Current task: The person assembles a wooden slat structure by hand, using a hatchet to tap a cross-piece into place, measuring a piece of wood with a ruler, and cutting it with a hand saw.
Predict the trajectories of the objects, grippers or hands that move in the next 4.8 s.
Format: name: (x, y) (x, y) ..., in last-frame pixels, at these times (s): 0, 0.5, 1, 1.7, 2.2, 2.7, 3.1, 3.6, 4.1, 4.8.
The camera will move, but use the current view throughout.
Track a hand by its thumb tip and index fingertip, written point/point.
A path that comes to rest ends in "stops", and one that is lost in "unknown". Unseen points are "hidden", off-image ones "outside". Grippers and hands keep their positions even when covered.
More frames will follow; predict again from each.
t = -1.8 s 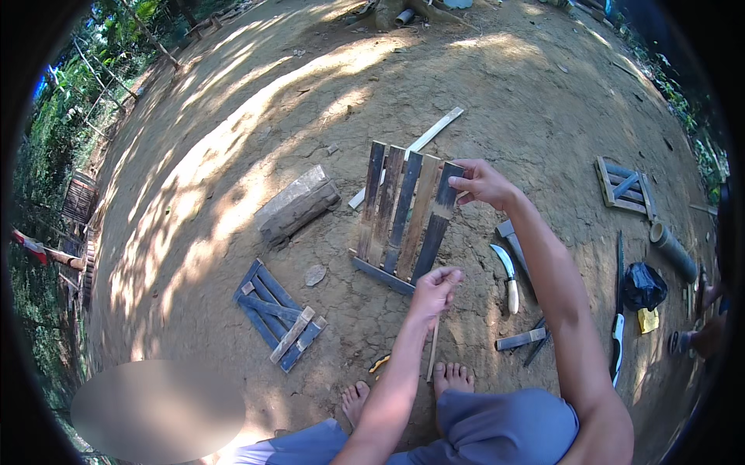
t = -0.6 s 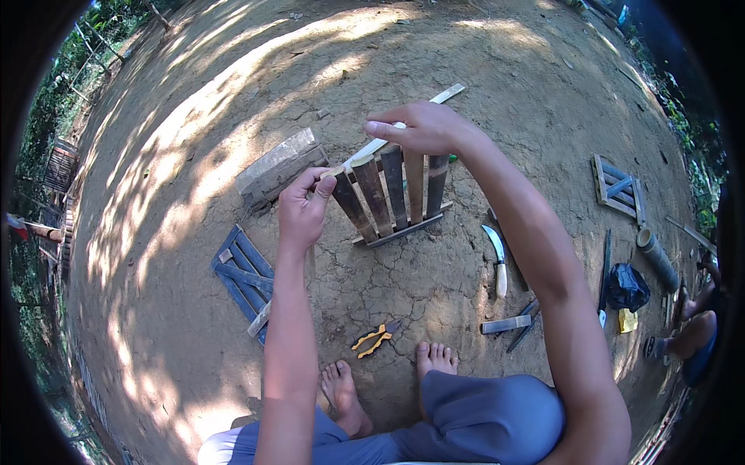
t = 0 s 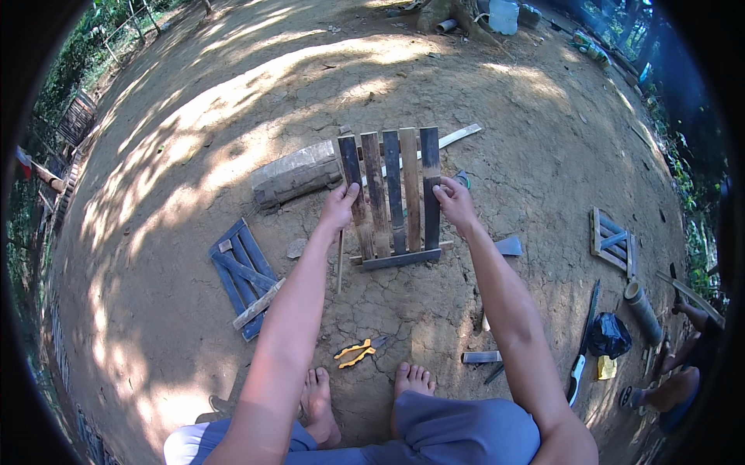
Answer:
five-slat bamboo panel: (395, 198) (393, 224) (393, 216) (395, 244) (368, 234) stops
pale bamboo cross-piece: (341, 253) (326, 271) hidden hidden (386, 291) (391, 291) (395, 305) (380, 284) stops
left hand: (358, 182)/(365, 186) (353, 198)/(360, 210) (357, 186)/(364, 200) (418, 222)/(396, 219) (440, 282)/(433, 266) (352, 306)/(350, 309) (355, 316)/(355, 317) (341, 292)/(339, 293) stops
right hand: (431, 189)/(431, 178) (433, 210)/(430, 204) (451, 197)/(463, 182) (438, 273)/(417, 273) (442, 296)/(442, 289) (430, 278)/(433, 273) (434, 291)/(437, 289) (417, 275)/(421, 268) stops

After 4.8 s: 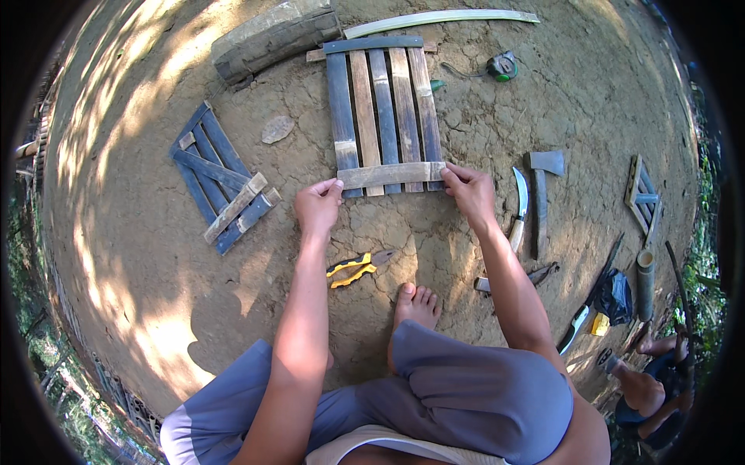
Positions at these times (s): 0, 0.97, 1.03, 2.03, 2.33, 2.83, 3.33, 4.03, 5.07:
pale bamboo cross-piece: (391, 174) (396, 173) (395, 173) (392, 180) (394, 180) (393, 172) (392, 169) (384, 206) (389, 179)
left hand: (339, 182)/(336, 181) (341, 181)/(338, 179) (343, 183)/(340, 180) (342, 187)/(340, 185) (342, 189)/(341, 186) (341, 178)/(340, 177) (340, 177)/(340, 176) (331, 212)/(326, 204) (335, 190)/(332, 181)
right hand: (444, 170)/(446, 164) (445, 171)/(443, 161) (448, 174)/(445, 164) (446, 179)/(445, 169) (447, 179)/(445, 170) (446, 171)/(445, 162) (445, 167)/(444, 160) (438, 205)/(437, 170) (446, 184)/(445, 163)

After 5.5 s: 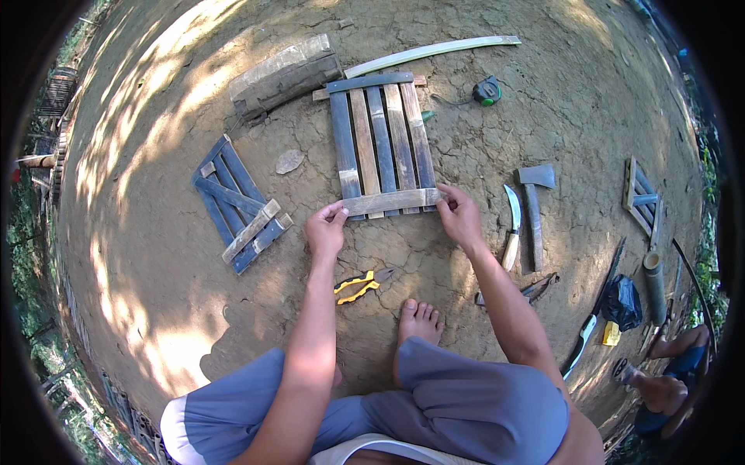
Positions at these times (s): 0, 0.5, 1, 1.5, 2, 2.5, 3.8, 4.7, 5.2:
left hand: (344, 211)/(340, 203) (344, 214)/(342, 205) (346, 212)/(343, 205) (346, 216)/(342, 209) (343, 216)/(339, 208) (346, 211)/(342, 203) (344, 206)/(340, 199) (340, 212)/(336, 207) (374, 372)/(416, 328)
right hand: (438, 201)/(439, 187) (439, 205)/(438, 191) (441, 203)/(440, 189) (439, 205)/(438, 192) (438, 205)/(437, 192) (440, 198)/(439, 184) (438, 195)/(438, 181) (438, 197)/(437, 186) (467, 215)/(468, 203)

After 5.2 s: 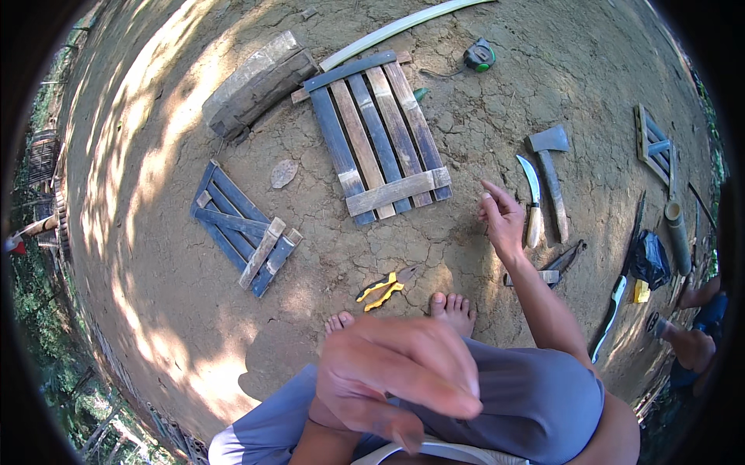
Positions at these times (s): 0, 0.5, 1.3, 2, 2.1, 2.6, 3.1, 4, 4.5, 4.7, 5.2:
hatchet with dark handle: (551, 174) (551, 174) (551, 174) (551, 174) (549, 169) (486, 201) (463, 197) (495, 191) (466, 195) (488, 174) (509, 191)
left hand: (398, 445)/(438, 399) outside/(453, 461) (426, 177)/(423, 173) (428, 179)/(427, 174) (430, 180)/(429, 175) (432, 183)/(430, 179) (433, 181)/(432, 176) (391, 148)/(378, 133) (394, 141)/(373, 125) stops
right hand: (481, 194)/(479, 180) (467, 214)/(465, 199) (483, 249)/(481, 234) (558, 210)/(567, 200) (553, 192)/(563, 184) (485, 231)/(496, 192) (479, 219)/(484, 187) (485, 217)/(498, 191) (474, 220)/(484, 190) (475, 209)/(488, 173) (479, 212)/(496, 192)

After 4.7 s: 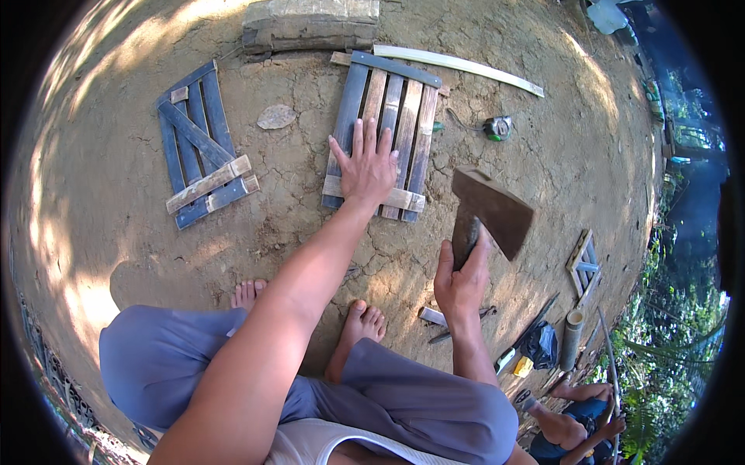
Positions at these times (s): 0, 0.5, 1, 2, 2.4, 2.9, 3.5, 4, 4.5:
hatchet with dark handle: (474, 227) (482, 247) (433, 234) stops
left hand: (394, 151)/(385, 127) (394, 151)/(386, 126) (394, 149)/(386, 125) (295, 163)/(296, 153) (243, 197)/(244, 188) (247, 215)/(246, 205) (323, 181)/(318, 174) (355, 214)/(353, 206) (372, 251)/(375, 246)
right hand: (444, 246)/(470, 224) (444, 250)/(467, 242) (420, 250)/(439, 237) (444, 267)/(447, 262) (540, 350)/(544, 350) (548, 343)/(552, 344) (547, 339)/(549, 341) (542, 354)/(541, 355) (394, 250)/(396, 237)

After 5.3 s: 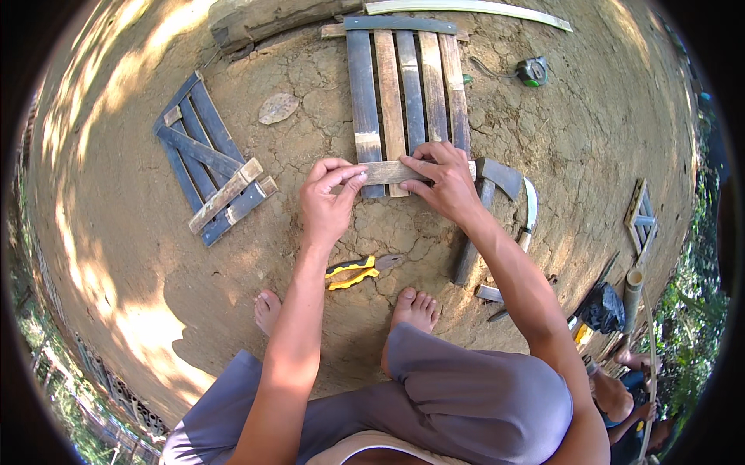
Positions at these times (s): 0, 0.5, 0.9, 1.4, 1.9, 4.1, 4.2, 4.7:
hatchet with dark handle: (483, 203) (483, 203) (483, 203) (494, 209) (415, 196) (464, 211) (473, 231) (455, 201)
left hand: (361, 178)/(359, 165) (361, 173)/(358, 166) (367, 177)/(365, 169) (372, 174)/(363, 158) (374, 172)/(362, 154) (372, 191)/(365, 163) (371, 191)/(363, 165) (348, 151)/(339, 144)
right hand: (408, 187)/(406, 161) (406, 188)/(404, 162) (462, 181)/(488, 162) (487, 206)/(491, 204) (415, 218)/(425, 185) (429, 221)/(442, 209) (436, 227)/(447, 220) (420, 210)/(439, 197)

